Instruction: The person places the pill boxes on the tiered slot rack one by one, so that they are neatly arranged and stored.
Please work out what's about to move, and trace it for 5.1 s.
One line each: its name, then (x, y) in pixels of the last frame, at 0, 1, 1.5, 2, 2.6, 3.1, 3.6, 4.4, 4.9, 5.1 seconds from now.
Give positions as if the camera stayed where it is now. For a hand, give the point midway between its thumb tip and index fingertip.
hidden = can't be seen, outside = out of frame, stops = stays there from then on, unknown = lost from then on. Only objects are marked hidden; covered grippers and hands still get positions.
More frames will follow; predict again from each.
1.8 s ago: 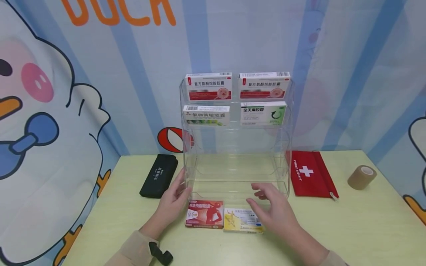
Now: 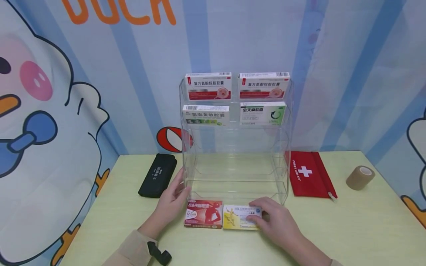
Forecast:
yellow and white pill box: (242, 217) (236, 175) (225, 145) (216, 137) (209, 142) stops
right hand: (244, 205) (244, 174) (234, 145) (223, 136) (216, 139) (216, 140) (219, 143) (210, 189) (211, 201) (212, 204)

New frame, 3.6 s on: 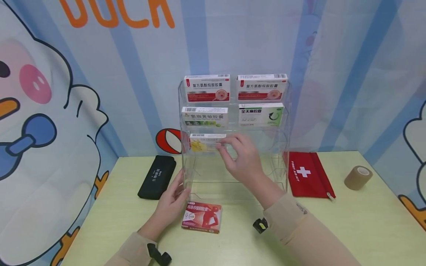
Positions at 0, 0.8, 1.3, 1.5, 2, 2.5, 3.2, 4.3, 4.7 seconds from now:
red pill box: (202, 216) (202, 216) (202, 216) (201, 217) (201, 218) (202, 219) (212, 213) (249, 143) (259, 131)
right hand: (218, 145) (210, 190) (210, 202) (211, 205) (211, 208) (210, 210) (220, 202) (259, 139) (265, 128)

